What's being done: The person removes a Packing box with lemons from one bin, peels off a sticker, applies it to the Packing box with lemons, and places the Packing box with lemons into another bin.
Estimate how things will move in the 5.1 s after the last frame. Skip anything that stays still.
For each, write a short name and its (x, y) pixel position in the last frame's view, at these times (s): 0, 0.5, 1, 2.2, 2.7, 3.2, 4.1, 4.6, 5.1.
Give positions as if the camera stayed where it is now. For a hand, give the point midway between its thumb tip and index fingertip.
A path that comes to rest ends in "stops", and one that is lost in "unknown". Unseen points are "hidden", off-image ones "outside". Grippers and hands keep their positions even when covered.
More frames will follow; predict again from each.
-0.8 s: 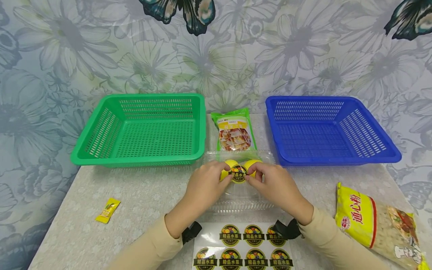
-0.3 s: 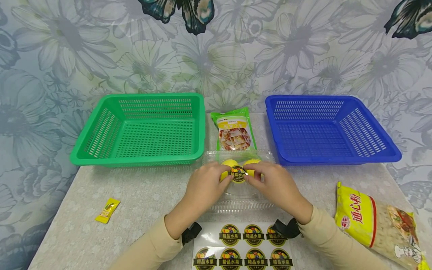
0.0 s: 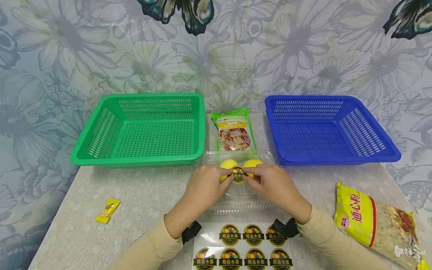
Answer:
clear plastic box with lemons: (239, 182) (239, 182) (239, 182) (242, 194) (244, 188) (268, 167) (310, 119) (326, 119) (331, 121)
round black and gold fruit sticker: (238, 175) (238, 174) (238, 174) (237, 184) (239, 178) (263, 157) (307, 103) (328, 106) (331, 108)
left hand: (229, 175) (205, 175) (196, 178) (196, 190) (194, 185) (216, 164) (264, 109) (285, 107) (295, 104)
right hand: (237, 175) (257, 174) (268, 178) (286, 180) (358, 154) (367, 153) stops

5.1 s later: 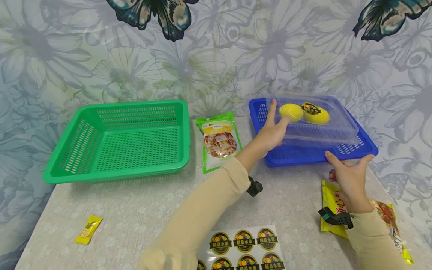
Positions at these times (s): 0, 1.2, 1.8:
clear plastic box with lemons: (312, 121) (305, 130) (307, 133)
round black and gold fruit sticker: (311, 109) (309, 121) (305, 125)
left hand: (277, 106) (281, 117) (296, 114)

